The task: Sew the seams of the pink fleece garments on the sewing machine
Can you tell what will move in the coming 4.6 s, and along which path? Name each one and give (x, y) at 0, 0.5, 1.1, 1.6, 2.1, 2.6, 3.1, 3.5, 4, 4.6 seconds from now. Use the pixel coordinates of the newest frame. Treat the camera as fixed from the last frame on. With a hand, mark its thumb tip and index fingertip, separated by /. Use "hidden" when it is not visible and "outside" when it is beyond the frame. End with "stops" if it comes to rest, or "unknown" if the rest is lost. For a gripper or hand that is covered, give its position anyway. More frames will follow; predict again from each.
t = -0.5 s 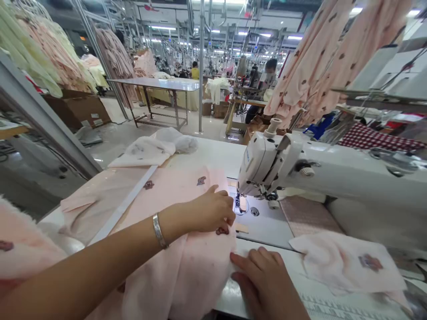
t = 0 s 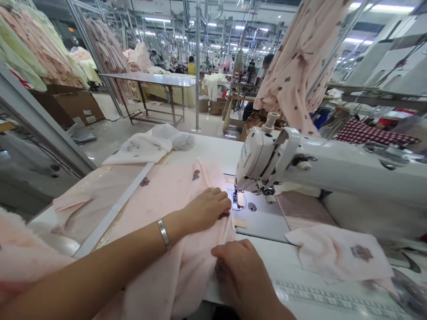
pink fleece garment with bear print: (180, 236) (185, 237) (176, 229) (185, 218) (187, 214) (186, 210) (187, 211) (184, 209) (179, 197) (179, 215)
left hand: (227, 210)/(227, 212) (229, 212)/(228, 215) (227, 226)/(229, 224) (235, 218)/(239, 203) (234, 219)/(239, 204) (233, 218)/(238, 203) (232, 213)/(236, 209) (230, 203)/(230, 202) unknown
right hand: (227, 262)/(214, 261) (235, 277)/(237, 252) (235, 254)/(232, 248) (245, 239)/(235, 236) (246, 238)/(234, 233) (245, 238)/(233, 234) (248, 235)/(238, 233) (243, 218)/(236, 217) (183, 246)/(172, 222) (230, 246)/(223, 218)

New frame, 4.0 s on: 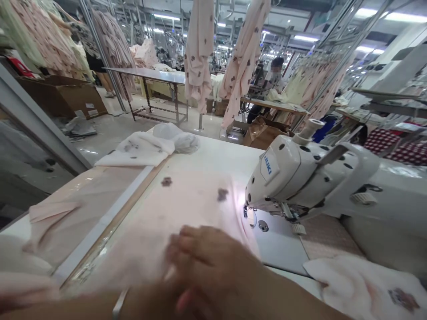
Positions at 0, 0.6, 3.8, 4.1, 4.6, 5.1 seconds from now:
pink fleece garment with bear print: (180, 218) (177, 236) hidden (207, 269) stops
right hand: (183, 292)/(169, 255) (239, 282)/(231, 243) (273, 230)/(266, 228) (264, 257)/(252, 232) (255, 269)/(251, 237) (258, 270)/(253, 238)

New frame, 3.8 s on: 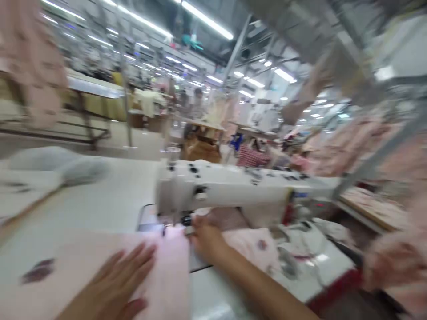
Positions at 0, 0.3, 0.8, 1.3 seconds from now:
right hand: (184, 239)/(180, 240) (168, 273)/(158, 253) (167, 290)/(164, 257) (169, 289)/(164, 258)

